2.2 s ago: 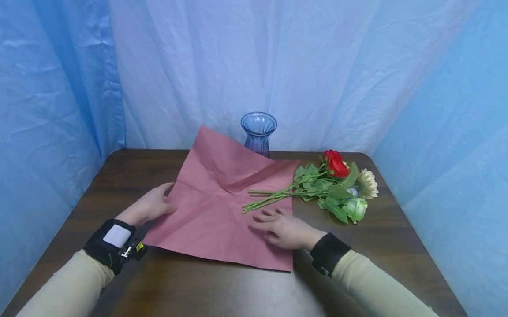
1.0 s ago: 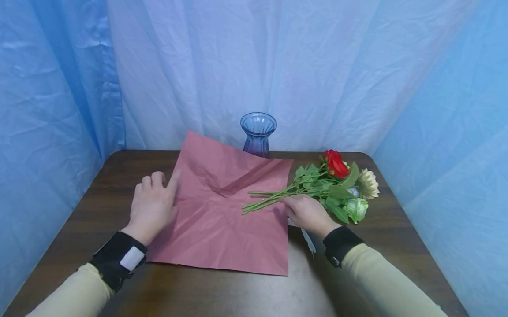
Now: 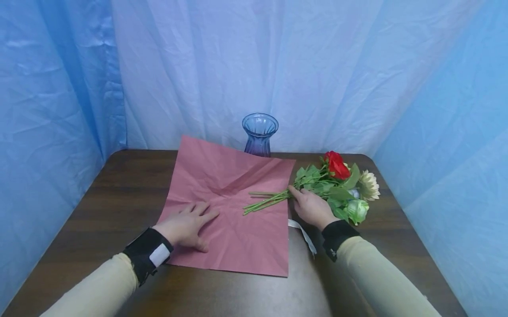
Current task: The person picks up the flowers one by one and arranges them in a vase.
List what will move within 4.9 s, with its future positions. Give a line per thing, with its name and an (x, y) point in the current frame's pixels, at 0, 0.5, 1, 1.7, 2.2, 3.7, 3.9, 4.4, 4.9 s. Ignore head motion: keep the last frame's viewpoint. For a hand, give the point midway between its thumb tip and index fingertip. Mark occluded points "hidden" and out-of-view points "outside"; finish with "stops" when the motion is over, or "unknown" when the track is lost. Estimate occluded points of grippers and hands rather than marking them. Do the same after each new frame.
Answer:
right hand: (289, 194) (288, 196) (288, 198) (297, 199) (310, 189) (310, 187) (310, 186) stops

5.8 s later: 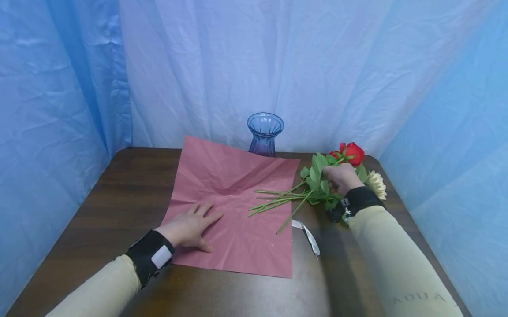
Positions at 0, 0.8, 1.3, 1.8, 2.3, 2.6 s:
red rose with leafy stem: (328, 177) (326, 166) (330, 160) (339, 152) (345, 144) (351, 136)
right hand: (327, 175) (324, 165) (327, 156) (342, 152) (348, 141) (353, 136)

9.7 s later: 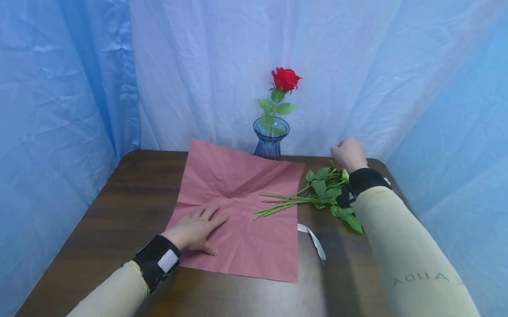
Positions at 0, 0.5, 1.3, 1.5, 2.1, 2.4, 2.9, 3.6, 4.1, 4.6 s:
red rose with leafy stem: (310, 185) (310, 185) (310, 185) (310, 185) (310, 185) (311, 185) (312, 184) (314, 180) stops
right hand: (334, 156) (331, 169) (320, 180) (319, 182) (310, 185) (308, 185) (310, 185) (312, 180) stops

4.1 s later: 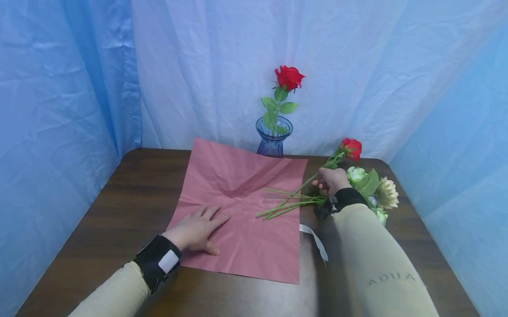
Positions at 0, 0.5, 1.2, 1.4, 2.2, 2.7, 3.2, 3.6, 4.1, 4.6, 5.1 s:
red rose with leafy stem: (317, 175) (317, 177) (322, 166) (327, 164) (352, 151) (364, 150) (370, 144) (376, 135) (378, 125) (378, 112) (379, 98)
right hand: (315, 176) (314, 178) (313, 165) (317, 165) (337, 152) (353, 149) (362, 142) (366, 133) (368, 124) (362, 112) (352, 101)

